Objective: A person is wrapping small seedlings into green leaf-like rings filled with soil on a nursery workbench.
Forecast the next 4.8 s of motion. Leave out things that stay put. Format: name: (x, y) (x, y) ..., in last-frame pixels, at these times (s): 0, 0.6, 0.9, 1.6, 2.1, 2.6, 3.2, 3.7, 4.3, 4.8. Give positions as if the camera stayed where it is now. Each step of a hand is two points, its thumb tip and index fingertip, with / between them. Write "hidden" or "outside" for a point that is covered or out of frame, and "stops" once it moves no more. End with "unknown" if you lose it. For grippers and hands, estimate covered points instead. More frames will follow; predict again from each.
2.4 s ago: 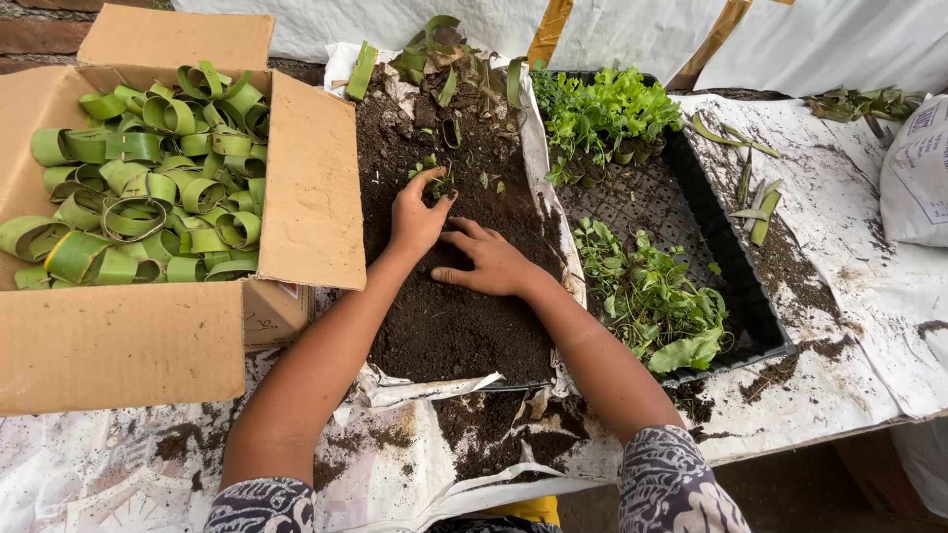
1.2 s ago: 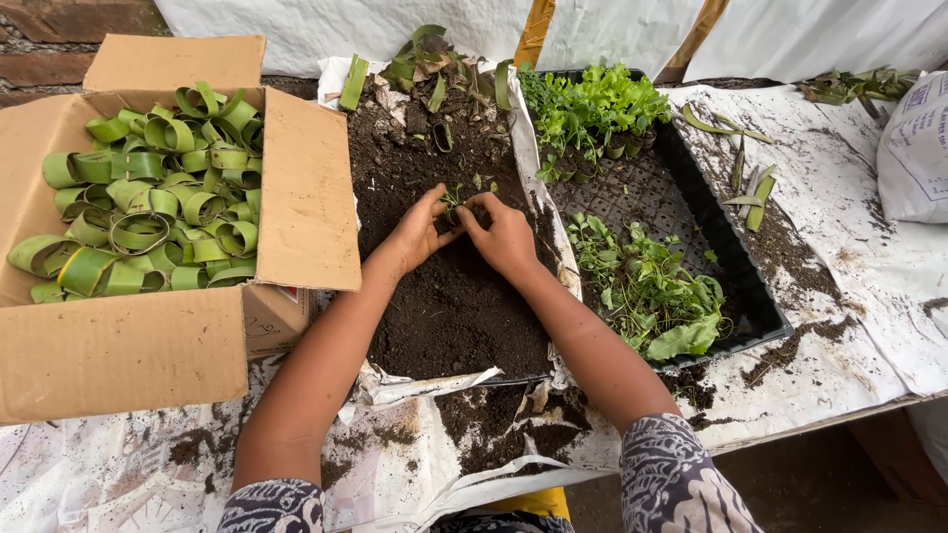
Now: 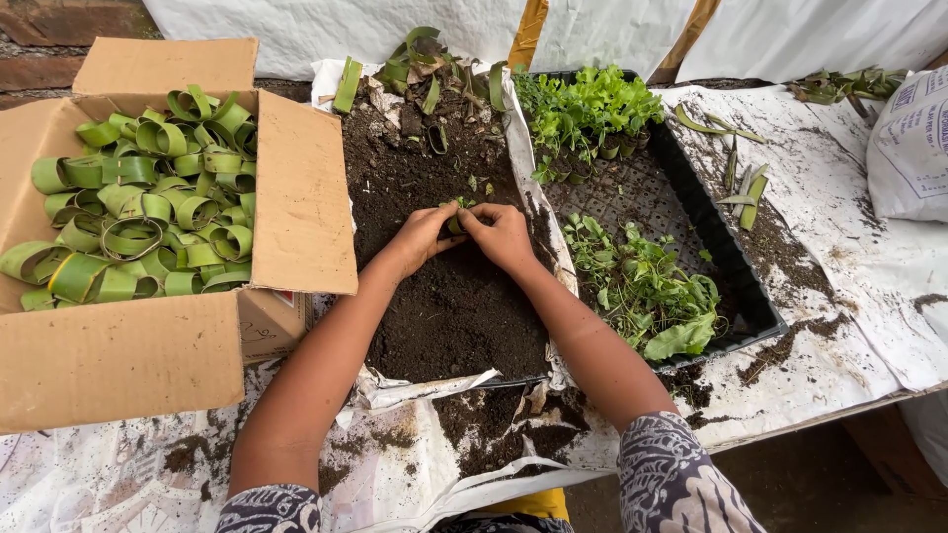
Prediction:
small green seedling: (464, 204) (459, 207) (471, 213) (464, 201) (445, 207) (444, 205) (423, 189) (438, 197) (462, 218) (462, 217)
green leaf ring: (456, 225) (459, 230) (464, 236) (460, 227) (458, 226) (460, 228) (439, 215) (447, 225) (472, 241) (470, 243)
left hand: (464, 197)/(467, 207) (470, 211)/(469, 213) (473, 227)/(471, 223) (462, 226)/(469, 223) (460, 228)/(467, 221) (472, 232)/(477, 217) (449, 201)/(418, 197) (459, 212)/(441, 201) (482, 249)/(482, 237) (483, 229)/(484, 228)
right hand: (462, 206)/(459, 215) (477, 197)/(471, 206) (484, 195)/(475, 206) (505, 185)/(490, 192) (493, 208)/(494, 173) (472, 218)/(461, 177) (435, 257)/(440, 244) (439, 236)/(461, 266) (554, 182)/(530, 189) (522, 178)/(514, 174)

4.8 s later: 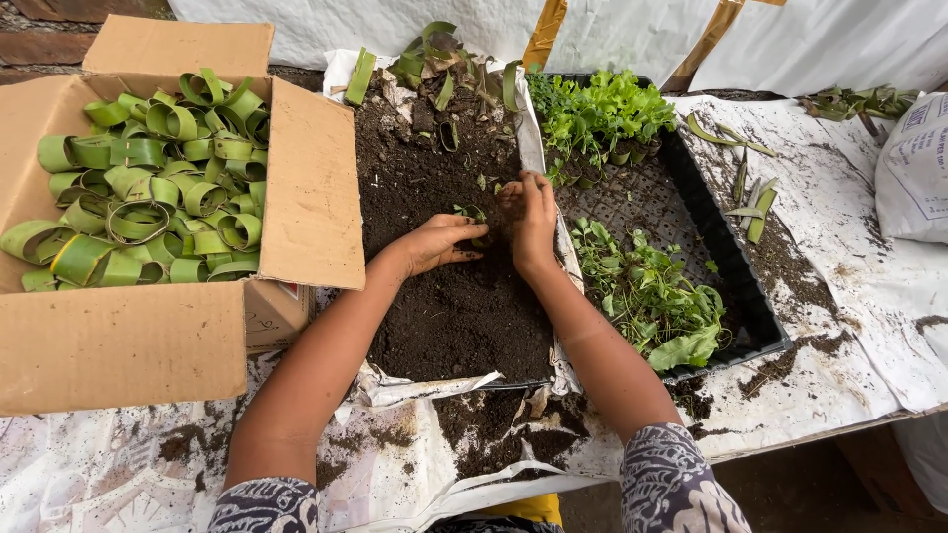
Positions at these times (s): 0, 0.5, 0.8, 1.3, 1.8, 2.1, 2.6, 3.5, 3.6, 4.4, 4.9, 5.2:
small green seedling: (471, 213) (418, 184) (431, 187) (468, 206) (473, 194) (475, 198) (474, 219) (481, 193) (481, 192) (486, 186) (485, 188) (464, 175)
green leaf ring: (477, 240) (441, 202) (453, 209) (477, 225) (490, 217) (479, 225) (475, 197) (474, 211) (474, 211) (479, 220) (480, 235) (477, 236)
left hand: (492, 226)/(492, 225) (435, 180)/(435, 186) (455, 176)/(444, 185) (490, 205)/(472, 209) (496, 235)/(494, 182) (475, 229)/(489, 217) (464, 206)/(463, 185) (477, 204)/(473, 185) (477, 202)/(472, 183) (484, 223)/(493, 206) (471, 206)/(475, 200) (457, 192)/(457, 186)
right hand: (534, 176)/(525, 173) (452, 251)/(464, 247) (458, 221)/(466, 246) (536, 180)/(524, 187) (558, 169)/(539, 168) (504, 192)/(497, 188) (467, 204)/(477, 192) (490, 193)/(486, 195) (489, 189)/(487, 191) (488, 192)/(494, 179) (476, 203)/(486, 177) (477, 246)/(473, 206)

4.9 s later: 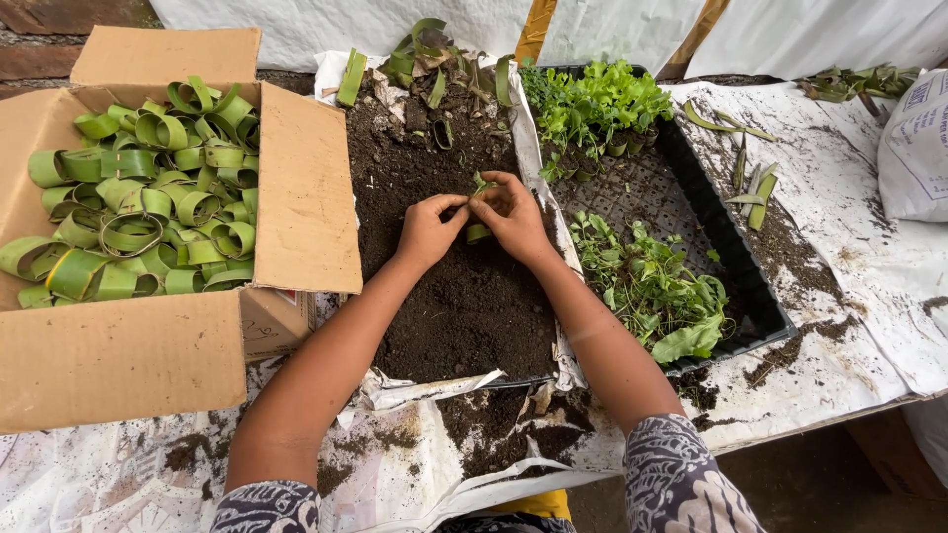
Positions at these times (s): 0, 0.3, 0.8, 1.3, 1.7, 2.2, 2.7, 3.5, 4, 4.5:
small green seedling: (480, 185) (459, 173) (450, 186) (445, 184) (445, 183) (445, 184) (438, 185) (457, 201) stops
green leaf ring: (477, 232) (474, 233) (468, 220) stops
left hand: (467, 203)/(471, 197) (452, 189)/(452, 184) (467, 193)/(462, 189) (460, 191)/(461, 188) (462, 189)/(464, 191) (467, 191)/(469, 194) (457, 185)/(458, 188) (462, 203)/(467, 198) (459, 205)/(463, 201) (454, 203)/(459, 199)
right hand: (471, 201)/(481, 174) (474, 243)/(469, 204) (468, 232)/(468, 207) (467, 213)/(476, 199) (474, 206)/(474, 199) (473, 199)/(473, 192) (466, 236)/(471, 216) (462, 284)/(477, 237) (474, 247)/(467, 232) (485, 217)/(473, 183)

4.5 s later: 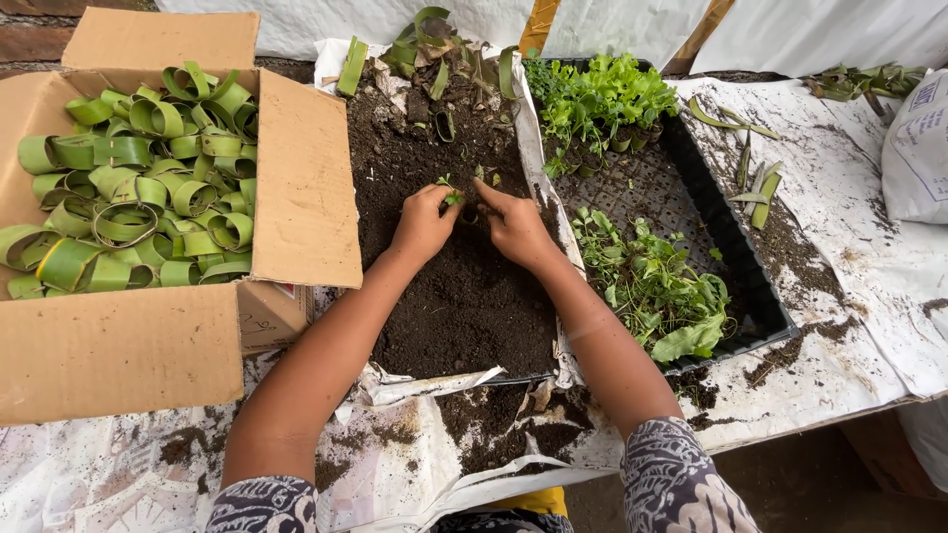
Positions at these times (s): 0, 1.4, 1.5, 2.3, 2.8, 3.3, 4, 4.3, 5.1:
small green seedling: (452, 194) (451, 199) (451, 198) (448, 199) (450, 200) (449, 200) (449, 198) (454, 192) (481, 208)
left hand: (455, 198)/(460, 194) (460, 206)/(463, 199) (461, 206)/(464, 200) (460, 206)/(463, 200) (459, 207)/(461, 202) (456, 208)/(460, 201) (460, 210)/(458, 199) (457, 206)/(454, 195) (476, 227)/(466, 219)
right hand: (487, 213)/(475, 178) (463, 280)/(482, 218) (464, 296)/(477, 231) (484, 221)/(478, 208) (485, 215)/(470, 177) (448, 250)/(467, 205) (445, 256)/(469, 199) (445, 258)/(466, 206) (479, 256)/(488, 192)

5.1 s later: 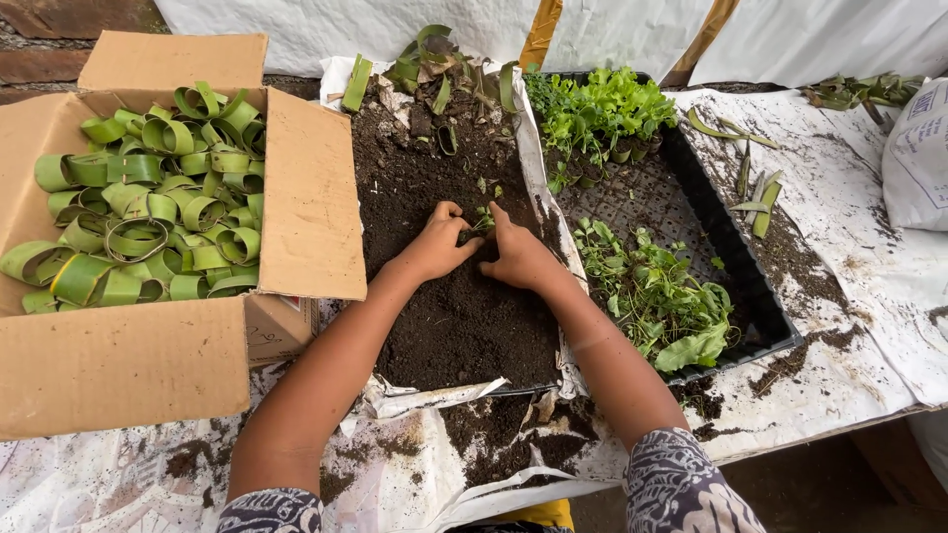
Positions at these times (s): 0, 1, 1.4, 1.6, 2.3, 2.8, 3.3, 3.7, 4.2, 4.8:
small green seedling: (483, 221) (479, 219) (478, 198) (447, 195) (453, 200) (453, 198) (452, 197) (453, 197) (454, 198) (464, 205)
green leaf ring: (472, 237) (464, 232) (468, 220) (460, 218) (469, 227) (467, 225) (464, 224) (462, 223) (467, 225) (470, 232)
left hand: (478, 239)/(467, 231) (468, 220)/(468, 210) (469, 204)/(465, 204) (464, 198)/(464, 203) (475, 209)/(473, 212) (479, 207)/(472, 211) (468, 211)/(459, 213) (467, 209)/(457, 209) (470, 205)/(463, 209) (474, 206)/(473, 221)
right hand: (481, 267)/(489, 204) (467, 277)/(463, 249) (469, 275)/(465, 249) (473, 274)/(469, 248) (492, 216)/(484, 197) (496, 225)/(491, 195) (481, 297)/(476, 245) (486, 274)/(478, 266) (490, 214)/(480, 197) (490, 234)/(471, 189)

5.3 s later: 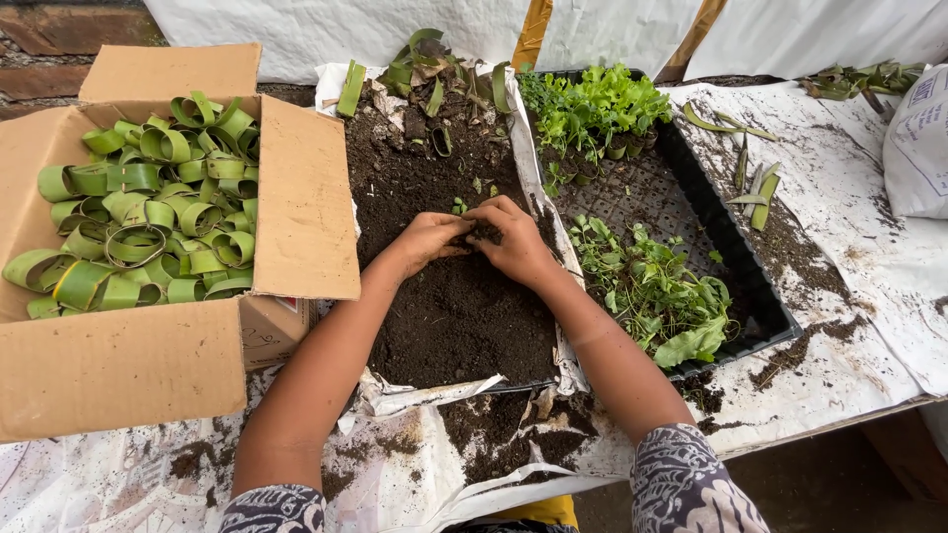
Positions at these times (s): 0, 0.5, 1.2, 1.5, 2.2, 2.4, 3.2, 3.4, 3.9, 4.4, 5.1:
small green seedling: (461, 207) (460, 207) (462, 209) (462, 207) (460, 208) (458, 207) (450, 191) (456, 197) (465, 212) stops
green leaf ring: (468, 237) (466, 234) (467, 234) (466, 233) (465, 233) (462, 235) (443, 213) (442, 210) (470, 233) stops
left hand: (477, 218)/(473, 224) (471, 213)/(473, 224) (475, 216)/(474, 221) (473, 217)/(468, 219) (470, 222)/(457, 216) (471, 214)/(465, 216) (465, 214)/(454, 191) (463, 213)/(452, 185) (475, 228)/(479, 216) (476, 223)/(475, 216) (479, 224)/(471, 219)
right hand: (474, 234)/(466, 207) (464, 240)/(463, 191) (468, 222)/(486, 187) (460, 277)/(476, 242) (474, 279)/(461, 269) (481, 231)/(469, 214) (461, 273)/(461, 246) (460, 287)/(450, 263) (488, 213)/(486, 196) (483, 230)/(478, 197) (481, 236)/(478, 198)

